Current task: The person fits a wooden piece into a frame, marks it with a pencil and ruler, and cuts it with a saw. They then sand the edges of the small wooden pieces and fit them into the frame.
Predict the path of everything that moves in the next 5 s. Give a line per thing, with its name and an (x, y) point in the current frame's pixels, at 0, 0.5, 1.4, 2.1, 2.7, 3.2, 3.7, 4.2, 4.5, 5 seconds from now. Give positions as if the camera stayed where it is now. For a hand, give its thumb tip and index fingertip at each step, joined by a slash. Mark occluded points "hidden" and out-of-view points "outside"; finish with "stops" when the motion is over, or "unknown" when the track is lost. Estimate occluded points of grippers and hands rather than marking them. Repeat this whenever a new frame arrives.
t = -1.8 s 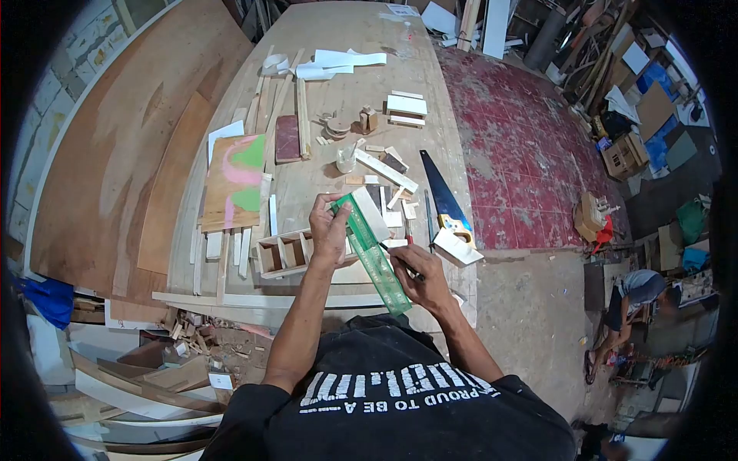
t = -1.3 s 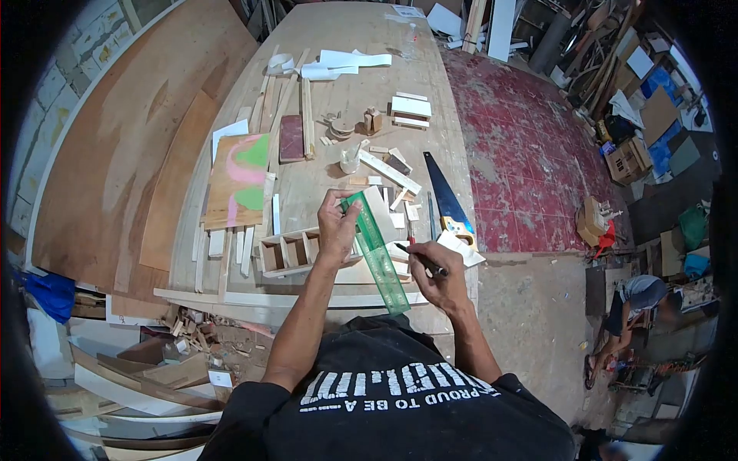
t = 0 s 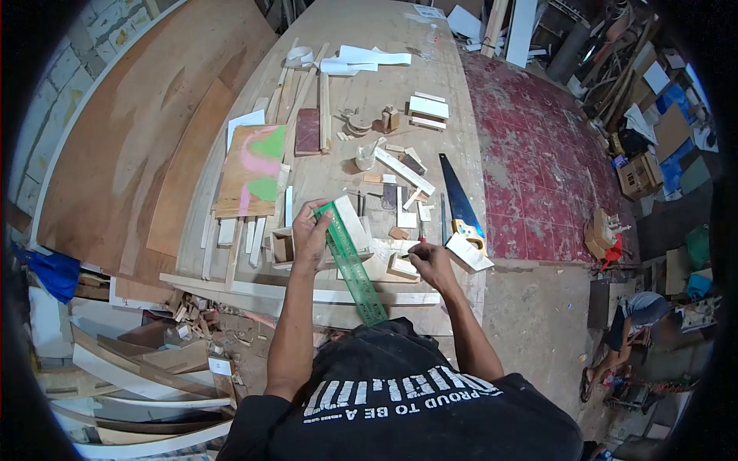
green plastic ruler: (351, 264) (338, 296) (381, 264) stops
black marking pencil: (413, 254) hidden hidden (454, 312) (449, 304) (443, 297) hidden hidden hidden hidden
small rectangular wooden piece: (352, 225) (334, 257) (448, 272) (469, 309) (413, 250) (395, 278) (424, 294) (458, 290) (473, 291) (481, 291)
yellow-handled hand saw: (460, 205) (460, 205) (460, 205) (460, 205) (460, 205) (460, 205) (461, 205) (489, 216) (535, 291) (522, 334)
white angled wood offcut: (469, 252) (469, 252) (469, 252) (469, 252) (469, 252) (462, 233) (426, 201) stops
left hand: (332, 211)/(329, 201) (313, 247)/(309, 239) (392, 266)/(386, 251) (410, 269)/(414, 272) (405, 252)/(407, 253) (393, 287)/(393, 287) (425, 304)/(417, 297) (455, 298)/(440, 274) (468, 297)/(464, 271) (472, 309)/(477, 283)
right hand: (411, 257)/(411, 253) (366, 222)/(366, 225) (451, 284)/(447, 279) (456, 320)/(464, 298) (440, 265)/(449, 250) (466, 251)/(471, 234) (466, 250)/(469, 235) (509, 245)/(511, 227) (556, 319)/(547, 313) (532, 366)/(531, 354)

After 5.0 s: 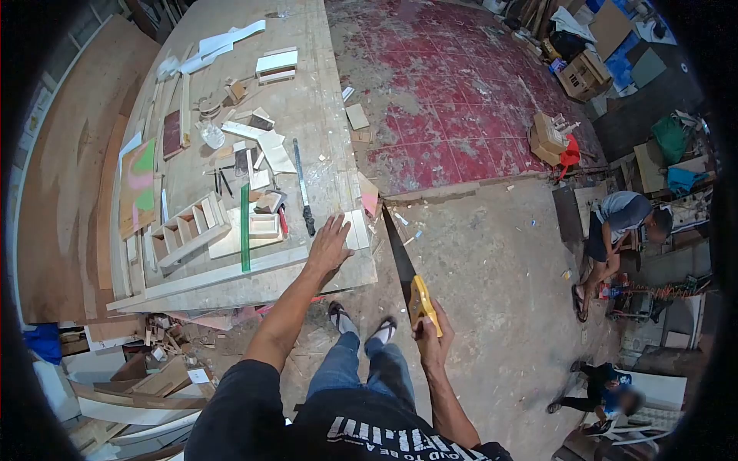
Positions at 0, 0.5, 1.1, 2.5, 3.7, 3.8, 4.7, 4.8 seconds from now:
small rectangular wooden piece: (355, 230) (352, 227) (354, 263) (365, 230) (366, 228) stops
yellow-handled hand saw: (407, 274) (360, 217) (313, 142) stops
thin saw blade with black handle: (303, 189) (303, 189) (303, 189) (411, 265) (369, 233) (369, 233) (365, 222) (366, 223)
left hand: (351, 254)/(347, 223) (355, 250)/(350, 225) (354, 282)/(339, 252) (361, 251)/(356, 220) (360, 249)/(359, 211) stops
right hand: (427, 318)/(431, 299) (375, 269)/(380, 241) (310, 199)/(302, 178) (414, 302)/(418, 282) (372, 260)/(376, 244) (371, 260)/(375, 244) (367, 246)/(370, 227) (366, 248)/(370, 229)

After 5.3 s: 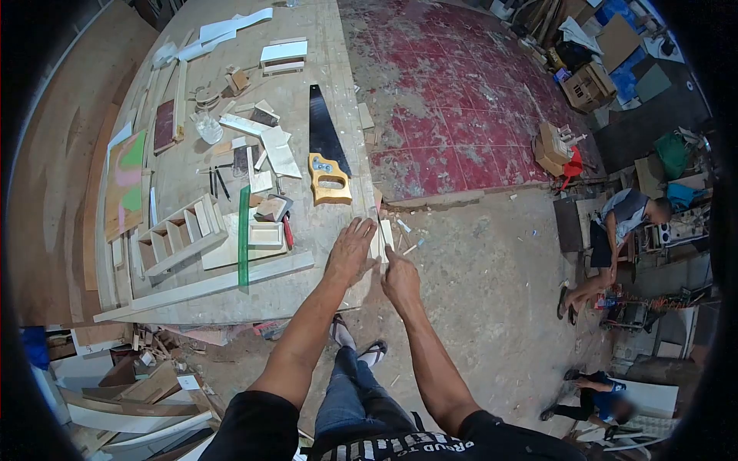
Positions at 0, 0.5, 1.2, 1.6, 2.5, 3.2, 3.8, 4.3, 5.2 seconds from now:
thin saw blade with black handle: (383, 239) (379, 221) (379, 219) (380, 223) (380, 227) (383, 231) (380, 222) (381, 227) (382, 232)
right hand: (384, 266)/(389, 244) (375, 248)/(382, 230) (383, 246)/(386, 232) (381, 252)/(384, 231) (382, 254)/(385, 232) (381, 256)/(386, 235) (380, 246)/(384, 230) (383, 258)/(385, 235) (383, 256)/(387, 240)

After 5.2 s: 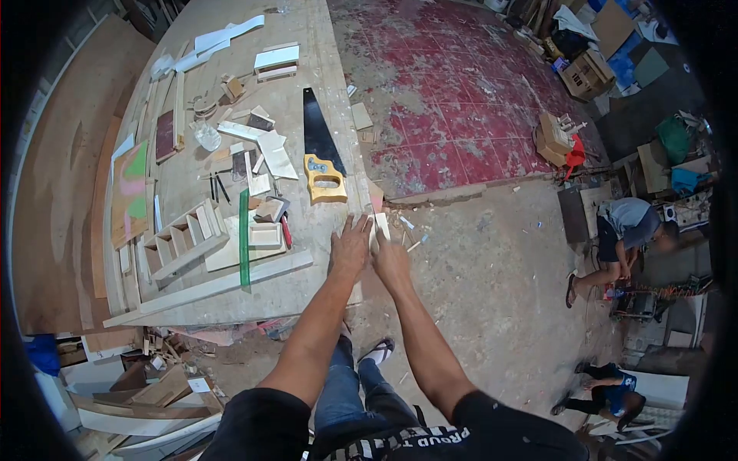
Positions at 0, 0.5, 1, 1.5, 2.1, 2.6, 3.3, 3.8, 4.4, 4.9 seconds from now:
thin saw blade with black handle: (377, 228) (379, 233) (380, 239) (374, 238) (378, 228) (379, 234) (384, 244) (378, 231) (375, 225) (381, 235)
right hand: (379, 252)/(383, 236) (384, 263)/(384, 245) (386, 278)/(387, 257) (378, 274)/(373, 248) (383, 252)/(381, 230) (380, 259)/(385, 236) (391, 276)/(394, 251) (379, 256)/(382, 236) (380, 252)/(380, 228) (384, 262)/(386, 246)

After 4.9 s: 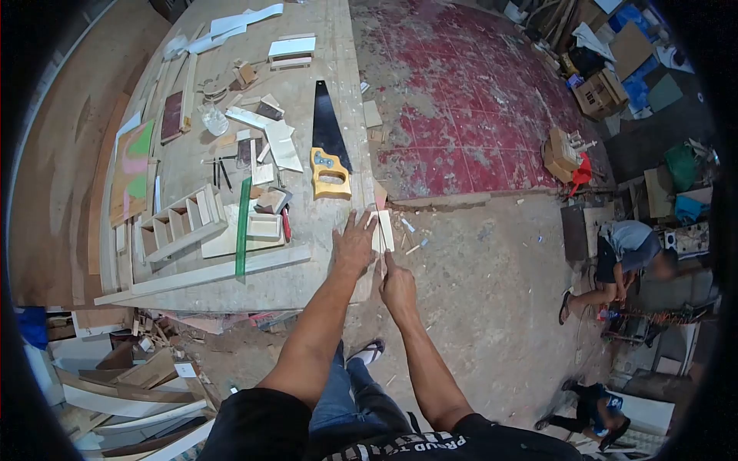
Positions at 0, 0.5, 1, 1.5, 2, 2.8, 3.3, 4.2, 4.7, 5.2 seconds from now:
yellow-handled hand saw: (329, 143) (329, 143) (329, 143) (329, 143) (329, 143) (329, 143) (339, 143) (394, 265) (389, 273) (390, 286)
thin saw blade with black handle: (383, 236) (378, 222) (384, 240) (390, 251) (385, 241) (295, 154) stops
right hand: (384, 264)/(387, 248) (380, 250)/(380, 232) (386, 274)/(388, 253) (401, 293)/(396, 267) (388, 289)/(388, 260) (305, 177)/(308, 164) (335, 171)/(335, 141) (407, 317)/(416, 300) (400, 327)/(410, 311) (400, 343)/(410, 326)

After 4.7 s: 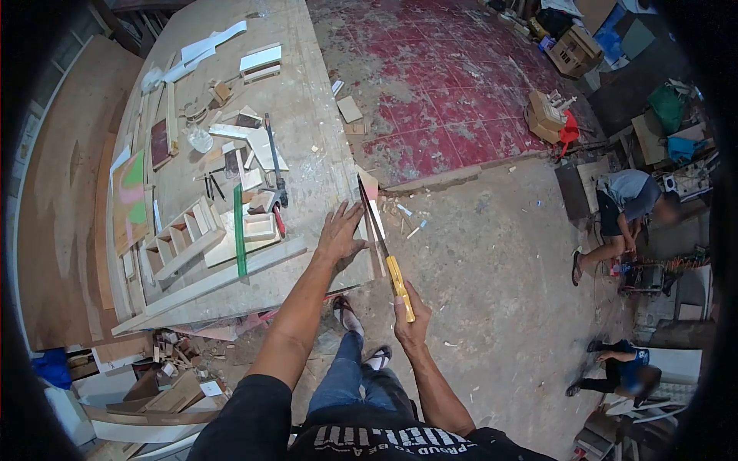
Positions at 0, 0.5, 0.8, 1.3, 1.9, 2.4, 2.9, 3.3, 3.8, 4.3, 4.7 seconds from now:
yellow-handled hand saw: (385, 251) (388, 264) (389, 267) (390, 269) (391, 270) (384, 249) (384, 248) (383, 243) (386, 259) (381, 234) (384, 248)
right hand: (399, 298)/(406, 280) (401, 314)/(409, 296) (400, 319)/(407, 302) (404, 321)/(410, 304) (402, 325)/(405, 309) (399, 299)/(406, 282) (396, 299)/(402, 282) (395, 293)/(401, 277) (396, 311)/(401, 295) (392, 287)/(393, 270) (393, 299)/(396, 283)

